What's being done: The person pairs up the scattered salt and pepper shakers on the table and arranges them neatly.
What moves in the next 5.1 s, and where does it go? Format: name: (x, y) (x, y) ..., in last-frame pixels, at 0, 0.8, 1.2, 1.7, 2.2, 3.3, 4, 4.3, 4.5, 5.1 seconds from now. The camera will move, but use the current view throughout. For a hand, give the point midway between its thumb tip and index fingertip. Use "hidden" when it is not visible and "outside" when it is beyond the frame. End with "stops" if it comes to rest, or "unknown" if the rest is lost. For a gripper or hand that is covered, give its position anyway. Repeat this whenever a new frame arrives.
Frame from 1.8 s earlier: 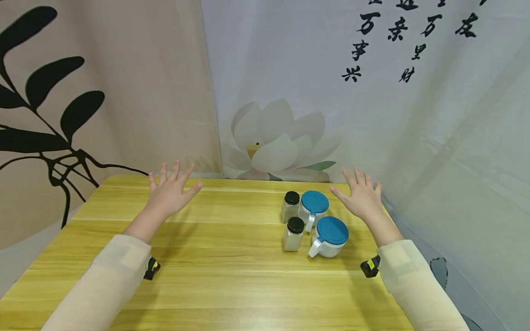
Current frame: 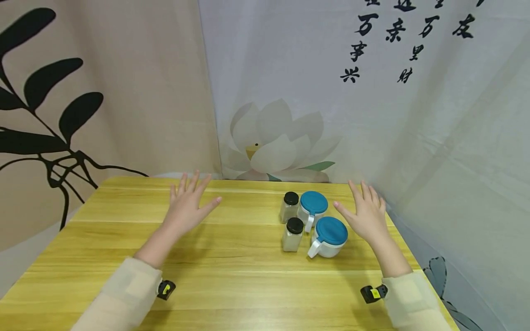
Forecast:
left hand: (211, 187) (223, 193) (230, 197) (235, 201) (244, 206) (265, 214) (273, 220) (276, 221) (279, 222) (286, 223)
right hand: (337, 192) (341, 199) (343, 204) unknown

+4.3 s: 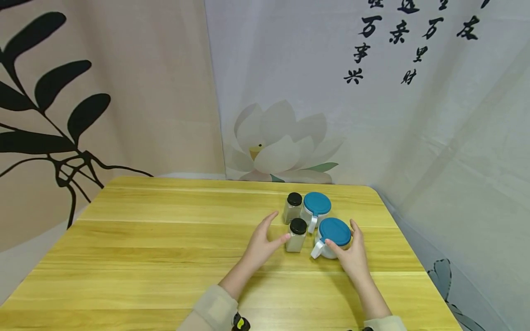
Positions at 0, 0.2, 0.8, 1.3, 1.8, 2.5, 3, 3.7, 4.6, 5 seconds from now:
left hand: (279, 221) (282, 222) (289, 223) (293, 221) (296, 222) stops

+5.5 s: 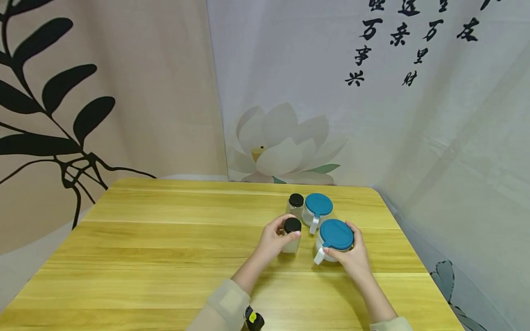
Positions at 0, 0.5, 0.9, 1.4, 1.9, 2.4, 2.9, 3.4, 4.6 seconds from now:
glass shaker with black lid: (291, 236) (284, 236) (277, 237) (270, 238) (261, 240) (252, 241) (244, 241) (235, 242) (217, 249)
white seasoning pot with blue lid: (335, 241) (331, 241) (326, 241) (320, 242) (311, 242) (301, 242) (295, 242) (287, 243) (264, 247)
left hand: (293, 225) (287, 225) (279, 226) (271, 228) (262, 230) (253, 231) (245, 231) (235, 232) (217, 239)
right hand: (331, 234) (326, 235) (322, 235) (316, 237) (307, 236) (297, 237) (291, 237) (282, 239) (260, 242)

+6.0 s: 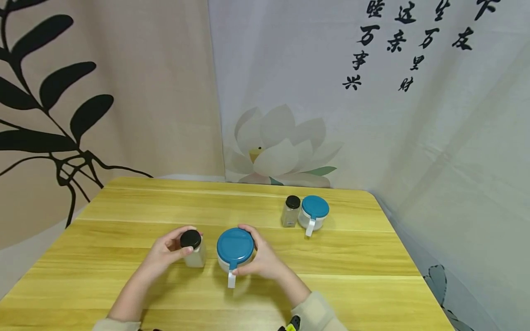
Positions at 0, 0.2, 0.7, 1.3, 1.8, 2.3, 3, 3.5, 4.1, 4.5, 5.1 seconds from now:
glass shaker with black lid: (193, 249) (189, 249) (184, 250) (182, 250) stops
white seasoning pot with blue lid: (235, 251) (233, 251) (226, 250) (222, 252) (216, 253) stops
left hand: (190, 239) (187, 239) (181, 239) (179, 239) (176, 240) (175, 240) (176, 239) (176, 239) (176, 237) (178, 235) (177, 227)
right hand: (231, 248) (227, 248) (220, 247) (216, 248) (211, 249) (209, 248) (208, 247) (208, 246) (210, 245) (211, 243) (217, 240)

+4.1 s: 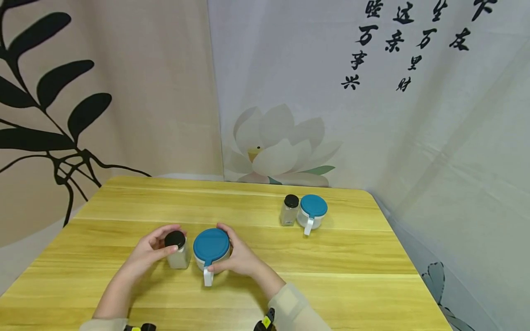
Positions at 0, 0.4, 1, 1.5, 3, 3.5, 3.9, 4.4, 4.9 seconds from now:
left hand: (175, 236) (177, 234) (176, 226) (179, 222) (204, 215) (215, 215) (221, 216) (228, 216) (236, 214)
right hand: (208, 243) (210, 242) (216, 239) (225, 237) (256, 228) (266, 227) (271, 225) (282, 222) (292, 221)

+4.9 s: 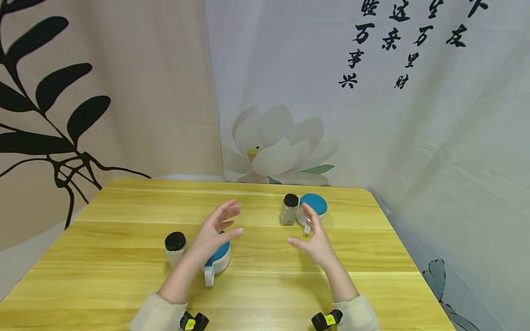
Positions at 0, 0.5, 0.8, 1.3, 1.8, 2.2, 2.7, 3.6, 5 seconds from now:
left hand: (235, 214) (244, 210) (249, 210) (255, 210) (260, 210) (265, 210) (270, 209) (276, 203) (280, 200)
right hand: (292, 220) (300, 217) (304, 215) (310, 213) (314, 211) (316, 210) stops

